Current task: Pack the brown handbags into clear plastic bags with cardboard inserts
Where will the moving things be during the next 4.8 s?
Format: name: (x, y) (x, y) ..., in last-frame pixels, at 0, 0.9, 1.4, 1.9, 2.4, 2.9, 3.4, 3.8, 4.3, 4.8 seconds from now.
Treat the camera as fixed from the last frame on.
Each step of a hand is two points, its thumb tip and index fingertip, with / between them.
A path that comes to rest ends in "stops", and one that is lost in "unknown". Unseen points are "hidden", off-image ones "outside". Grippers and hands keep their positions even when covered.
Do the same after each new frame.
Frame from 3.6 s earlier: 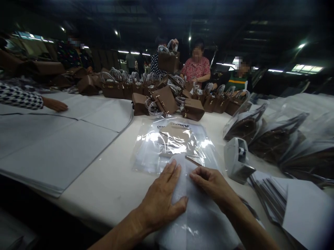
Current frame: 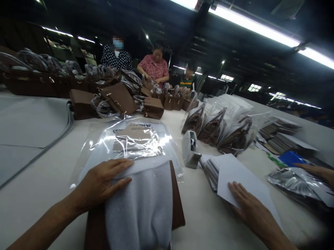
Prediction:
brown handbag wrapped in white foam: (137, 205) (100, 228) (94, 240) (151, 171) (108, 186) (101, 199) (135, 172) stops
white cardboard sheet: (244, 186) (146, 203) (146, 195) (151, 179) (158, 167) (147, 176) stops
clear plastic bag with tan insert: (130, 142) (130, 142) (130, 142) (130, 142) (129, 140) (131, 133) (128, 138) (130, 143) (130, 140) (131, 134)
left hand: (128, 180)/(134, 164) (140, 177)/(140, 163) (140, 171)/(142, 161) (141, 167)/(143, 163) (143, 170)/(143, 162) (131, 151)/(128, 135) (112, 148)/(110, 153) (92, 164)/(91, 165) (94, 154)/(94, 158) (117, 140)/(119, 139)

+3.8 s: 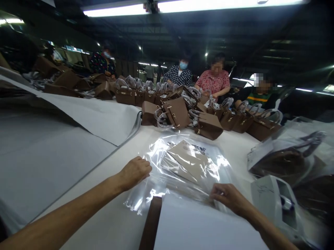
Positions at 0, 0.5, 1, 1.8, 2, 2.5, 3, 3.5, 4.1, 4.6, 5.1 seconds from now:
clear plastic bag with tan insert: (185, 165) (186, 163) (190, 156) (187, 164) (187, 158) (189, 159) (190, 162) (186, 161) (185, 165) stops
left hand: (148, 174)/(147, 175) (153, 167)/(151, 170) (179, 162)/(178, 159) (169, 190)/(174, 185) (172, 178)/(175, 165) (179, 155)/(175, 157) (178, 162)/(175, 165) (158, 156)/(159, 158) (157, 158)/(158, 159) (149, 163)/(148, 158) (157, 152)/(156, 161)
right hand: (210, 195)/(214, 200) (213, 186)/(218, 189) (222, 163)/(224, 164) (204, 185)/(208, 189) (210, 171)/(213, 178) (211, 177)/(207, 173) (202, 170)/(205, 179) (215, 179)/(216, 182) (229, 196)/(227, 192) (237, 202)/(237, 198) unknown

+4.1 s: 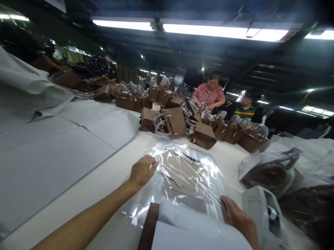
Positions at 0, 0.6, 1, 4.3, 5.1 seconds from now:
brown handbag wrapped in white foam: (180, 221) (180, 221) (180, 221) outside (208, 246)
white cardboard sheet: (198, 241) (198, 241) (198, 241) outside outside
clear plastic bag with tan insert: (182, 172) (181, 173) (180, 172) (192, 186) (195, 187)
left hand: (155, 165)/(156, 166) (147, 169)/(146, 164) (157, 159)/(155, 168) (158, 198)/(164, 190) (156, 217)/(164, 204)
right hand: (222, 205)/(221, 201) (230, 211)/(229, 208) unknown

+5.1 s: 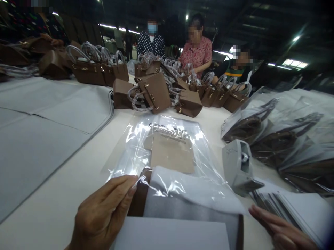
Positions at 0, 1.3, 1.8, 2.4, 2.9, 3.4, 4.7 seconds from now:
brown handbag wrapped in white foam: (185, 205) hidden hidden (179, 224) (186, 212) (174, 195) hidden
white cardboard sheet: (172, 235) hidden hidden (186, 227) (191, 215) (175, 191) hidden
clear plastic bag with tan insert: (173, 156) (181, 171) (185, 166) (177, 156) (182, 155) (178, 151) hidden
left hand: (132, 194)/(139, 181) (145, 204)/(153, 196) (143, 212)/(151, 209) (138, 217)/(144, 215) (183, 190)/(193, 175) (222, 207)/(225, 211) unknown

